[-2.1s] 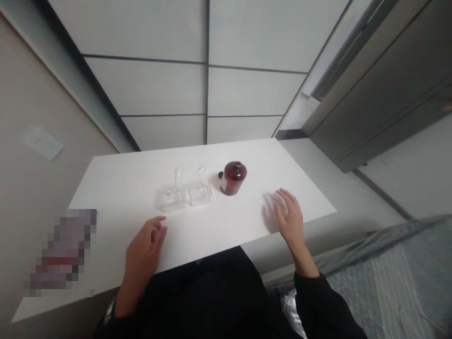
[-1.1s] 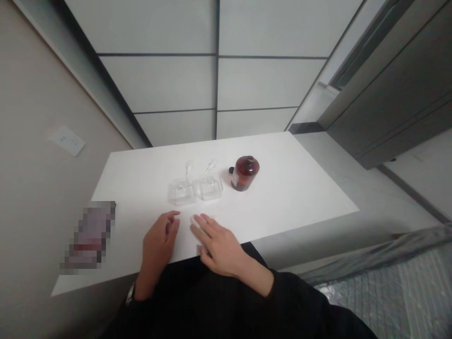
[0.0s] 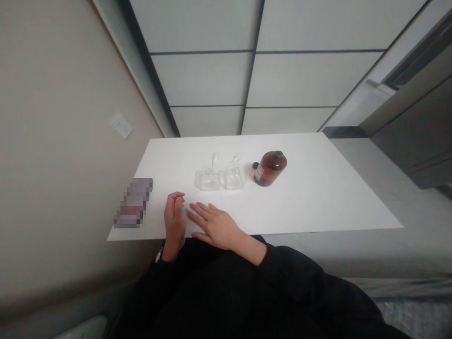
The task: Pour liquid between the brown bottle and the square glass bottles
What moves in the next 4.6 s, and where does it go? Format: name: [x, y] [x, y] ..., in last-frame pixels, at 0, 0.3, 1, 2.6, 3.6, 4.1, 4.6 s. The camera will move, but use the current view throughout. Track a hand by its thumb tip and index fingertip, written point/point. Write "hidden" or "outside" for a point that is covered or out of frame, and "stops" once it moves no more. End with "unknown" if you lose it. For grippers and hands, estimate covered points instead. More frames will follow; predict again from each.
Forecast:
crumpled white tissue: [188, 207] [279, 199] hidden [247, 196] [241, 214] [211, 213] [232, 219]
right hand: [192, 235]/[190, 212] [271, 222]/[278, 199] [189, 240]/[184, 220] [248, 229]/[246, 203] [249, 252]/[240, 222] [224, 251]/[211, 223] [245, 245]/[231, 225]

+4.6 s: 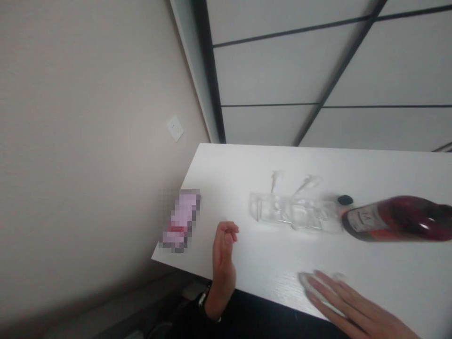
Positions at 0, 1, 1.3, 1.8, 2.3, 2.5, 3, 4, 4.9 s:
brown bottle: [395, 219] [395, 219] [395, 219] [395, 219] [395, 219] [395, 219] [395, 219] [394, 298] [370, 289]
square glass bottle: [270, 209] [270, 209] [270, 209] [270, 209] [272, 208] [269, 213] [280, 248] [289, 257] [293, 260]
crumpled white tissue: [307, 280] [311, 265] [307, 261] outside outside stops
left hand: [227, 232]/[238, 236] [227, 225]/[231, 224] [228, 225]/[230, 223] [248, 232]/[237, 214] [273, 213]/[270, 188] [271, 218]/[267, 196] [283, 260]/[279, 231] [295, 279]/[278, 234] [302, 285]/[285, 234]
right hand: [327, 331]/[308, 293] [305, 334]/[306, 271] [312, 324]/[304, 269] outside outside outside/[449, 256] [368, 230]/[395, 199] [357, 303]/[373, 262] [361, 304]/[358, 251]

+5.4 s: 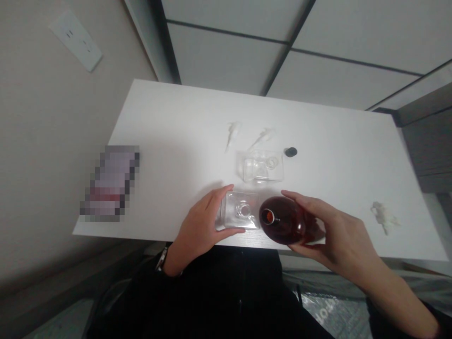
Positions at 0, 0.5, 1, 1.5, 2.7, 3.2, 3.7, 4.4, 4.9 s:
right hand: [286, 232]/[289, 193] [291, 230]/[293, 189] [293, 228]/[293, 188] [295, 231]/[291, 191] [298, 229]/[291, 190] [300, 230]/[292, 193] [297, 227]/[286, 192] [299, 228]/[288, 190] [302, 227]/[290, 189]

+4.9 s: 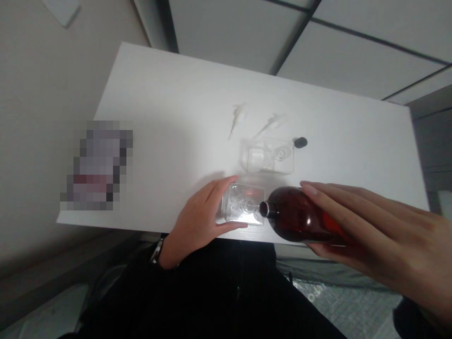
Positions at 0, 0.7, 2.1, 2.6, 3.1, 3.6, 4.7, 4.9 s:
right hand: [314, 226]/[314, 185] [316, 223]/[312, 187] [326, 229]/[313, 189] [322, 227]/[310, 189] [321, 234]/[307, 190] [325, 233]/[311, 192] [327, 231]/[312, 191] [328, 231]/[312, 193]

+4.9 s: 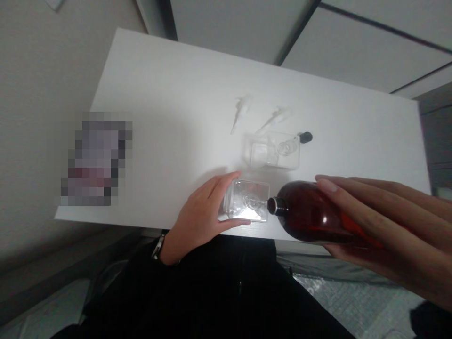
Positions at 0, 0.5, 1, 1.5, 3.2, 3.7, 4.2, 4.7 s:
brown bottle: [323, 212] [323, 213] [322, 213] [322, 213] hidden [351, 218] [351, 203] [340, 204]
square glass bottle: [247, 200] [248, 199] [247, 200] [247, 200] [247, 200] [230, 190] [240, 199] [240, 199]
square glass bottle: [273, 150] [273, 150] [273, 150] [273, 150] [273, 150] [273, 150] [273, 150] [268, 183]
left hand: [249, 222]/[243, 175] [250, 222]/[242, 175] [249, 222]/[242, 175] [250, 222]/[242, 175] [249, 221]/[242, 178] [233, 205]/[220, 165] [280, 155]/[283, 110] [274, 200]/[278, 161]

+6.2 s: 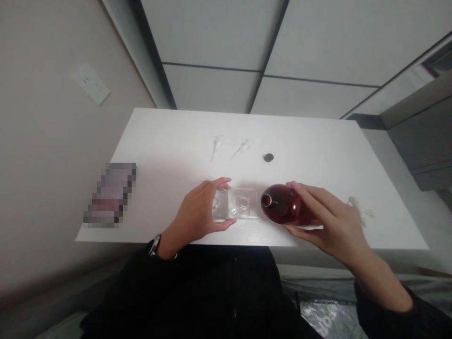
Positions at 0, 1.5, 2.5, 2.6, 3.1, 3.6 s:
brown bottle: [286, 204] [281, 201] [277, 200] [278, 200] [280, 198] [282, 198]
right hand: [285, 214]/[294, 182] [290, 205]/[269, 182] [290, 203]/[263, 182] [291, 203]/[264, 182] [299, 203]/[266, 182] [302, 203]/[267, 181]

